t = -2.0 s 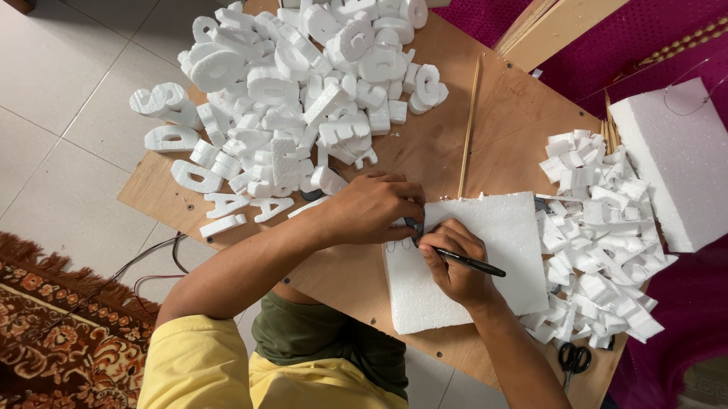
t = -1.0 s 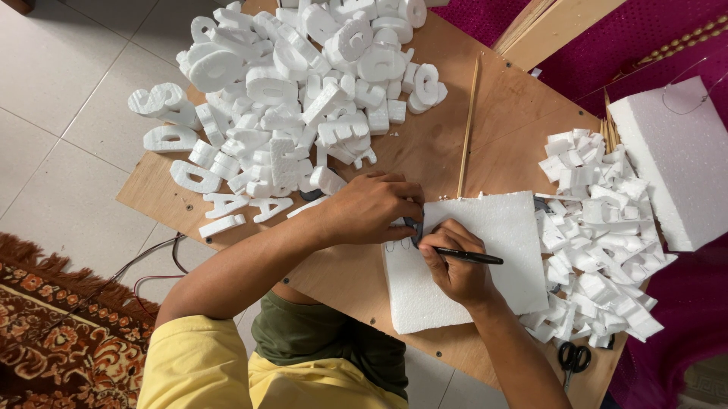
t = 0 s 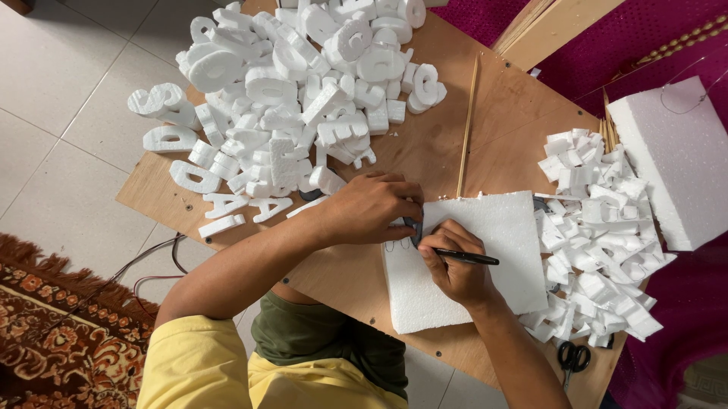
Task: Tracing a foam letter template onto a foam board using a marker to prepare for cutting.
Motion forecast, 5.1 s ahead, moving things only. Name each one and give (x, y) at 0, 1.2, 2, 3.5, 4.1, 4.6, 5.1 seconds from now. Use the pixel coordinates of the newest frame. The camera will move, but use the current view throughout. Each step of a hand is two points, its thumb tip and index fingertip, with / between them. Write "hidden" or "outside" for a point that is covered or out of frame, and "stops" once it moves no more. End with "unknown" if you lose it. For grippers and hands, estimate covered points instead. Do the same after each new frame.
black marker pen: (460, 254) (470, 255) (461, 261) (462, 257) (464, 252) (495, 268) (432, 267)
right hand: (421, 244)/(420, 249) (430, 241)/(422, 241) (420, 238)/(413, 235) (421, 239)/(416, 239) (422, 240)/(418, 242) (456, 244)/(443, 233) (427, 241)/(429, 245)

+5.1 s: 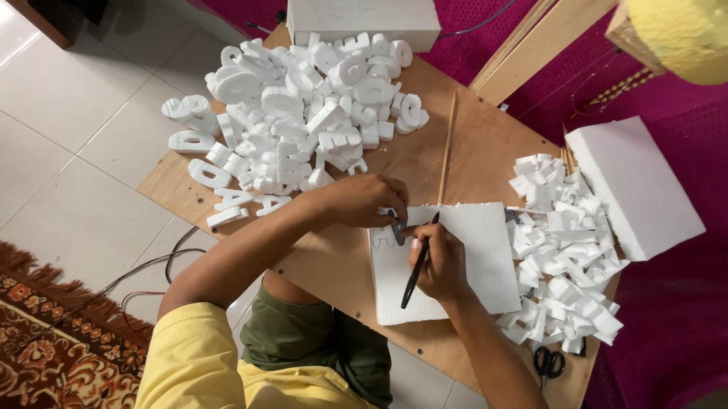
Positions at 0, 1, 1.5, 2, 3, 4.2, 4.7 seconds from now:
black marker pen: (420, 261) (439, 248) (455, 218) (438, 203) stops
left hand: (393, 222)/(406, 222) (385, 273)/(407, 243) stops
right hand: (415, 236)/(416, 242) (426, 225)/(425, 232) (425, 202)/(402, 197) (404, 215)/(404, 223) (401, 213)/(403, 223) stops

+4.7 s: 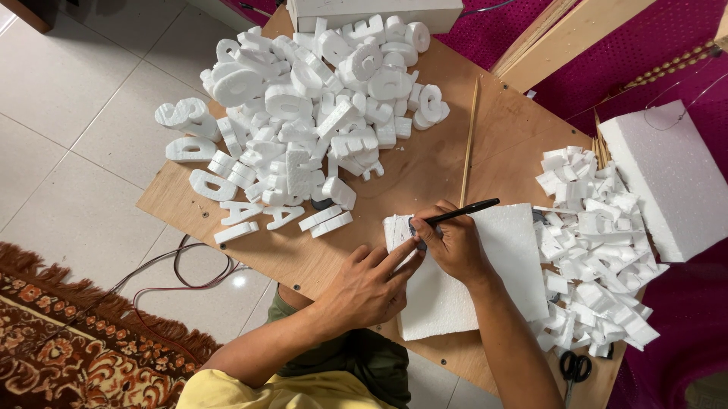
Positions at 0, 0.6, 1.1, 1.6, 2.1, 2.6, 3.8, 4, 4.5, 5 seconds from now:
right hand: (414, 219)/(415, 228) (413, 219)/(413, 226) (414, 219)/(414, 226) (415, 216)/(415, 224) (416, 215)/(415, 222) (419, 212)/(415, 219) (420, 209)/(417, 215) stops

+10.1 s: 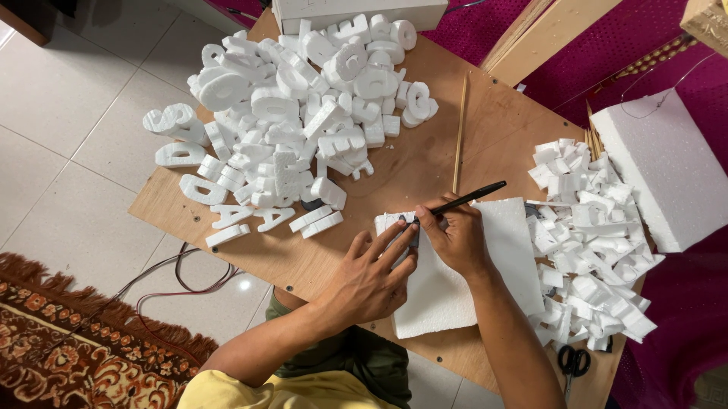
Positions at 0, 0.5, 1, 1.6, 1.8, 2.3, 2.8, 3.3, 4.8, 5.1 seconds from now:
black marker pen: (460, 201) (461, 201) (464, 201) (465, 200) (465, 200) (467, 198) (466, 197) (465, 193) (488, 200) (504, 211)
dark gray letter A template: (411, 232) (411, 233) (411, 233) (412, 233) (411, 233) (411, 234) (411, 233) (412, 233) (405, 235) (417, 253)
left hand: (398, 281)/(413, 259) (398, 281)/(412, 259) (397, 282)/(411, 259) (398, 281)/(412, 258) (399, 283)/(413, 258) (399, 284)/(413, 258) (399, 284)/(413, 258) (400, 284)/(413, 257) (404, 280)/(409, 262) (420, 295)/(419, 281)
right hand: (417, 207)/(419, 216) (419, 205)/(421, 213) (420, 203)/(420, 211) (420, 202)/(421, 210) (421, 202)/(422, 209) (424, 200)/(424, 209) (427, 198)/(425, 210) (427, 199)/(426, 212) (443, 198)/(438, 209) (462, 192)/(448, 196)

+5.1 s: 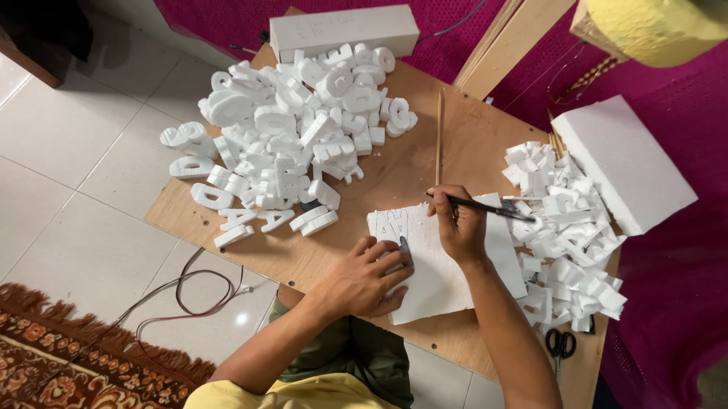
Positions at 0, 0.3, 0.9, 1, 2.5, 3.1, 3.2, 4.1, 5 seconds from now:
black marker pen: (478, 206) (468, 227) (459, 263) (447, 270) (441, 266) (455, 262) (451, 266) (440, 268) (440, 270)
dark gray letter A template: (404, 250) (414, 253) (408, 261) (409, 264) (422, 237) (423, 235) (422, 234) (417, 233) (414, 233)
left hand: (408, 288)/(407, 275) (406, 288)/(420, 273) (369, 208)/(366, 211) (383, 204)/(374, 209) (382, 243)/(392, 212) (393, 218)/(401, 211) (398, 218)/(405, 212) (399, 209)/(405, 205) (404, 248)/(412, 214)
right hand: (439, 191)/(428, 196) (443, 199)/(429, 194) (420, 263)/(427, 235) (411, 270)/(421, 239) (419, 247)/(435, 231) (428, 247)/(433, 228) (421, 249)/(429, 230) (415, 246)/(422, 235) (419, 247)/(424, 235)

